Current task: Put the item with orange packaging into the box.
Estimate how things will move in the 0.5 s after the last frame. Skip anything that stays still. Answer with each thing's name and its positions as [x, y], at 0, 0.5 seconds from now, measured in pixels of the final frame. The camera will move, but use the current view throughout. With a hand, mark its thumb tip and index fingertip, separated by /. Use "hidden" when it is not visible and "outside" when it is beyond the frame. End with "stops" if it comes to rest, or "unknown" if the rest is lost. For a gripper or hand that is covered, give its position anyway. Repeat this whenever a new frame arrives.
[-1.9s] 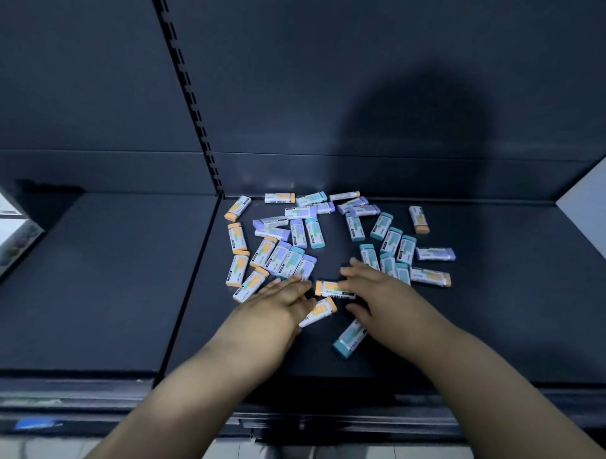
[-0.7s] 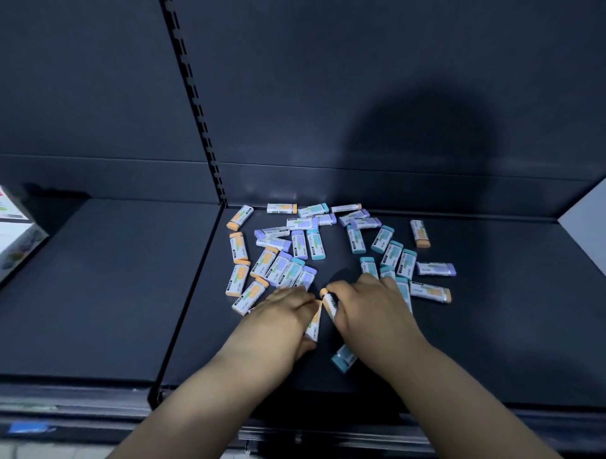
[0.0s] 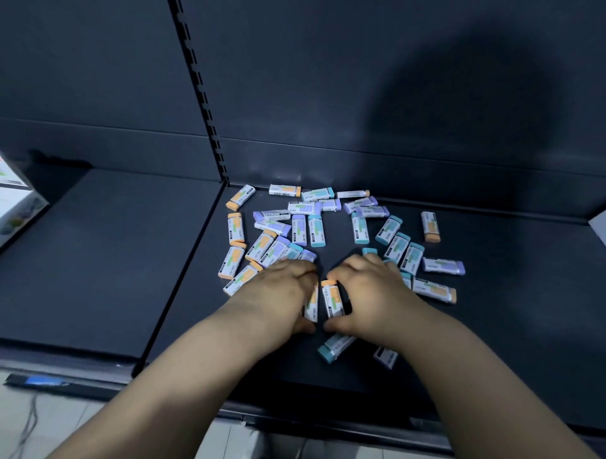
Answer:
orange-and-white eraser: [312, 303] [282, 284]
orange-and-white eraser: [332, 299] [298, 281]
left hand: [323, 319]/[329, 263] [284, 319]/[283, 260]
right hand: [316, 319]/[318, 263] [276, 312]/[285, 250]

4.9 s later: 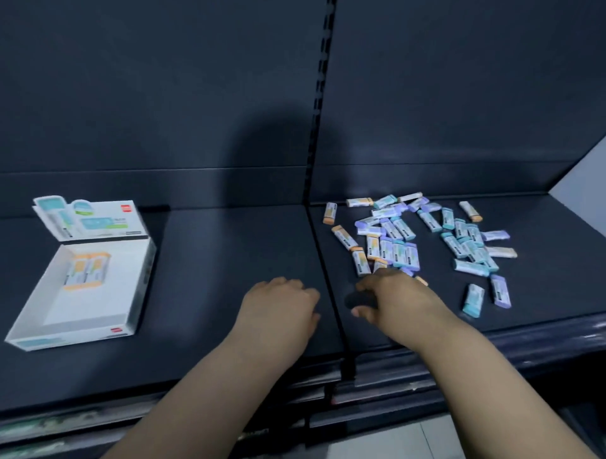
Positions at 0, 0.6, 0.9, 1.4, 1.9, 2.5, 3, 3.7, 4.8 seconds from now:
orange-and-white eraser: [381, 267] [381, 267] [381, 269] [381, 273] [382, 272] [383, 276] [380, 281] [369, 274] [109, 284]
orange-and-white eraser: [419, 281] [418, 284] [441, 266] [444, 273] [436, 278] [434, 278] [431, 278] [391, 271] [169, 284]
left hand: [325, 301]/[322, 282] [376, 277]/[375, 265] [414, 257]/[407, 249] [387, 281]/[383, 261] [391, 280]/[380, 276] [393, 272]/[382, 242] [397, 290]/[382, 255] [384, 305]/[369, 250] [106, 328]/[92, 274]
right hand: [350, 304]/[353, 284] [404, 292]/[406, 250] [436, 279]/[417, 241] [442, 286]/[418, 250] [433, 291]/[411, 248] [434, 293]/[412, 246] [433, 292]/[415, 255] [390, 292]/[377, 245] [155, 308]/[153, 250]

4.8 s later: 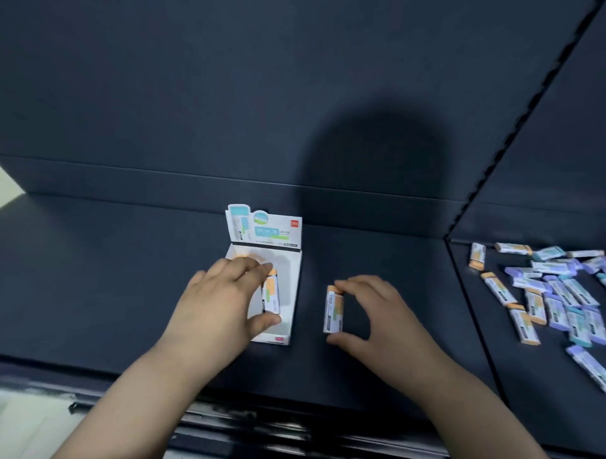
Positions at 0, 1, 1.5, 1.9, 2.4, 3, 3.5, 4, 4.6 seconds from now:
orange-and-white eraser: [271, 292] [265, 276] stops
orange-and-white eraser: [333, 309] [277, 277] stops
left hand: [270, 336]/[262, 280] [269, 290]/[267, 268] [257, 273]/[266, 259] [255, 269]/[264, 256] [266, 332]/[262, 310] [260, 361]/[270, 331] [381, 421]/[391, 373] [586, 385]/[568, 354] [548, 340]/[533, 297]
right hand: [323, 332]/[326, 274] [271, 315]/[277, 287] [281, 312]/[283, 298] [274, 272]/[273, 263] [285, 301]/[285, 283] [288, 342]/[290, 317] [440, 407]/[435, 366] outside outside/[594, 340]

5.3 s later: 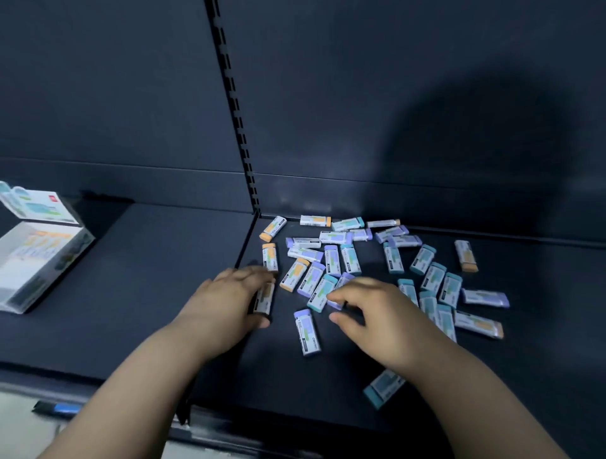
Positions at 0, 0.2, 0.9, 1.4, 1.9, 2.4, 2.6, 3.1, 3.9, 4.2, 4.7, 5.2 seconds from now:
orange-and-white eraser: [264, 297] [263, 296] [293, 285] [331, 318] [352, 340] [339, 336] [339, 336] [339, 334] [322, 311] [216, 306] outside outside
orange-and-white eraser: [294, 274] [294, 274] [294, 274] [294, 274] [296, 276] [290, 295] [285, 301] [274, 313] [286, 310] [199, 307] outside outside
left hand: [273, 313]/[280, 263] [271, 311]/[278, 257] [299, 318]/[301, 263] [320, 328]/[325, 259] [300, 289]/[312, 254] [283, 294]/[288, 286] [291, 292]/[282, 293] [262, 291]/[268, 280] [296, 331]/[301, 289] [216, 345]/[224, 287] [10, 315]/[44, 268] outside/[4, 261]
right hand: [328, 307]/[321, 289] [329, 304]/[319, 285] [294, 299]/[291, 277] [322, 311]/[333, 284] [339, 332]/[352, 293] [326, 358]/[340, 315] [321, 355]/[336, 311] [323, 356]/[331, 312] [309, 329]/[309, 282] [212, 327]/[219, 273] [17, 311]/[28, 250] outside/[15, 229]

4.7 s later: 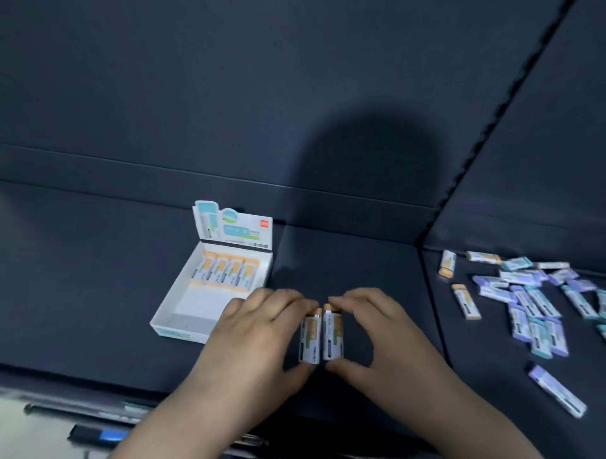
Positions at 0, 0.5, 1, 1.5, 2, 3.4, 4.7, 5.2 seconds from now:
orange-and-white eraser: [333, 332] [270, 299] [230, 281] [249, 274] [253, 274] [258, 272] stops
orange-and-white eraser: [311, 337] [220, 303] [176, 298] hidden hidden [187, 291] stops
orange-and-white eraser: [466, 302] [466, 302] [466, 302] [466, 302] [466, 302] [466, 302] [465, 298] [594, 314]
left hand: [318, 364]/[318, 308] [218, 354]/[221, 290] [156, 340]/[185, 304] [187, 312]/[203, 293] [191, 300]/[201, 283] [427, 451]/[441, 384] [485, 321]/[469, 280] outside/[586, 288]
right hand: [320, 359]/[318, 290] [259, 324]/[268, 261] [217, 300]/[238, 255] [249, 284]/[248, 250] [256, 281]/[253, 253] outside/[480, 431] outside outside/[589, 301]

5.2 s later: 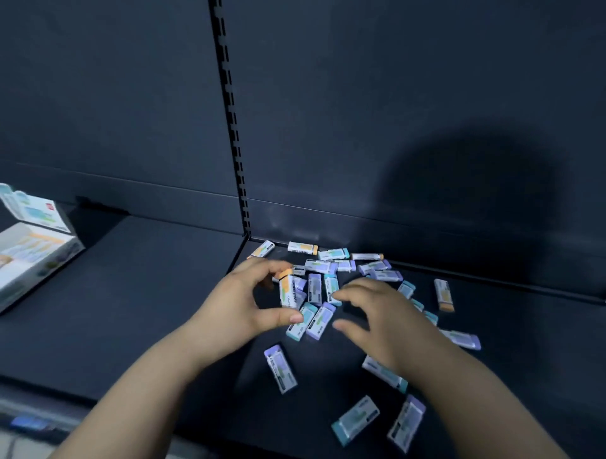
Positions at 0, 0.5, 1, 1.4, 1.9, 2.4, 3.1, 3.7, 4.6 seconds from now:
orange-and-white eraser: [287, 290] [222, 314] [216, 316] [233, 315] [236, 313] [234, 317] [201, 360] [29, 288] outside
orange-and-white eraser: [260, 251] [260, 252] [256, 248] [272, 291] [274, 304] [264, 319] [234, 354] [61, 289] [20, 261]
left hand: [311, 324]/[296, 266] [243, 348]/[236, 284] [234, 333]/[233, 275] [251, 329]/[252, 275] [241, 332]/[255, 278] [241, 335]/[259, 285] [195, 397]/[211, 329] [17, 311]/[50, 263] outside
right hand: [328, 316]/[325, 282] [271, 256]/[262, 244] [259, 248]/[262, 240] [265, 293]/[279, 283] [252, 320]/[264, 274] [235, 336]/[252, 285] [194, 391]/[213, 309] outside/[41, 245] outside

